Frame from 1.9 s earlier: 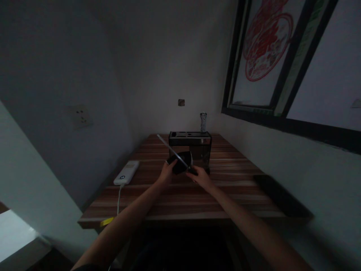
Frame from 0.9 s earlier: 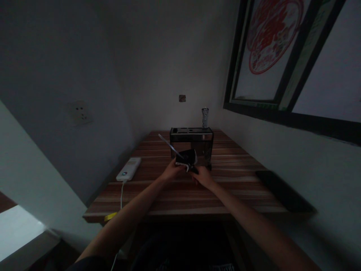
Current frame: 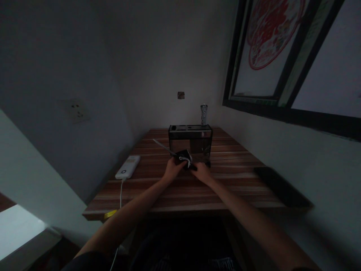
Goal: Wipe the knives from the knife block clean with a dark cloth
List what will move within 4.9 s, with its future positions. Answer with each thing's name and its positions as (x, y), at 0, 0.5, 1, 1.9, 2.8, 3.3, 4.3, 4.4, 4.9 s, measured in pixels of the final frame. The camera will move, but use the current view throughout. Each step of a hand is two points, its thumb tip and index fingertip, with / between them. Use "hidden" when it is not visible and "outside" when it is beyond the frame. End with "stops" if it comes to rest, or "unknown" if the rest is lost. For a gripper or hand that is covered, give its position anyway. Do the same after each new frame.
dark cloth with white edge: (183, 159) (171, 150) (157, 142) (170, 148) (186, 160) (184, 159) (155, 143) (152, 142) (164, 146)
left hand: (186, 162)/(183, 158) (174, 150)/(172, 148) (156, 143)/(157, 141) (170, 149)/(169, 147) (188, 165)/(186, 160) (187, 162)/(183, 156) (154, 143)/(155, 140) (152, 142)/(153, 139) (167, 147)/(166, 145)

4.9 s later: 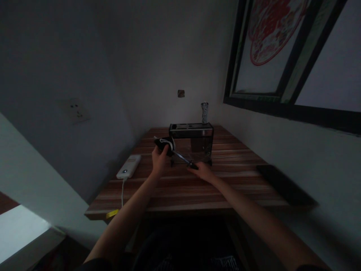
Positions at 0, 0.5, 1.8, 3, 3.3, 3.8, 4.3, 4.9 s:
dark cloth with white edge: (165, 145) (183, 157) (174, 152) (151, 142) (156, 144) (178, 155) (185, 160) (184, 160)
left hand: (168, 146)/(167, 144) (186, 160)/(183, 155) (178, 152)/(175, 148) (152, 142)/(152, 139) (158, 143)/(159, 142) (181, 156)/(179, 153) (188, 162)/(184, 157) (188, 162)/(184, 156)

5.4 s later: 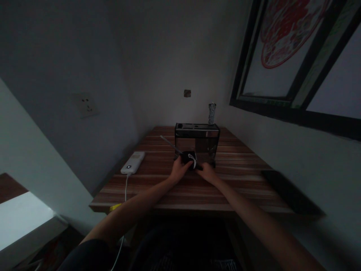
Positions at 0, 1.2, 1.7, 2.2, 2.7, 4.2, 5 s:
dark cloth with white edge: (188, 160) (163, 143) (181, 155) (189, 160) (167, 145) (186, 157) (173, 147)
left hand: (192, 162)/(188, 156) (165, 142)/(164, 140) (185, 156)/(182, 152) (192, 162)/(188, 156) (169, 143)/(169, 143) (189, 159)/(187, 154) (175, 147)/(175, 145)

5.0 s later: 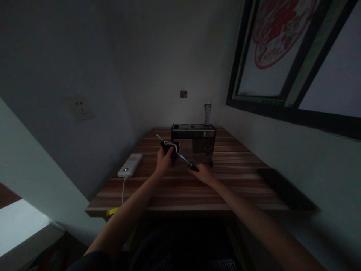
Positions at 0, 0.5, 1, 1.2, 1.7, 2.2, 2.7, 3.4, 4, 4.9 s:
dark cloth with white edge: (170, 148) (153, 143) (170, 149) (177, 154) (186, 162) (182, 156) (159, 143) (168, 150) (186, 162) (156, 145)
left hand: (172, 148)/(172, 147) (153, 141)/(154, 139) (171, 148)/(171, 147) (180, 155)/(179, 153) (190, 164)/(188, 160) (184, 157)/(183, 155) (161, 142)/(161, 142) (170, 148)/(170, 147) (190, 164)/(188, 159) (156, 143)/(158, 142)

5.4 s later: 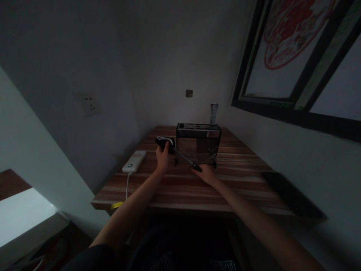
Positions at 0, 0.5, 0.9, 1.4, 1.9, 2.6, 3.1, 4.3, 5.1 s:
dark cloth with white edge: (166, 145) (190, 160) (190, 161) (174, 149) (162, 143) (172, 148) (190, 161) (161, 142) (183, 154)
left hand: (168, 143)/(168, 142) (192, 162)/(190, 158) (193, 163)/(192, 158) (176, 147)/(176, 146) (163, 141)/(164, 140) (175, 147)/(175, 146) (193, 162)/(191, 158) (162, 140)/(163, 139) (185, 154)/(184, 152)

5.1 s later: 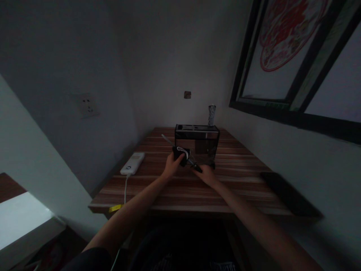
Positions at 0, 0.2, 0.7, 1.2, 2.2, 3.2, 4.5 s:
dark cloth with white edge: (181, 155) (188, 161) (187, 160) (182, 156) (187, 161) (156, 140) (175, 152)
left hand: (183, 155)/(182, 153) (190, 161)/(188, 159) (190, 161)/(188, 158) (186, 156)/(184, 154) (191, 161)/(189, 158) (157, 139)/(158, 138) (179, 151)/(178, 149)

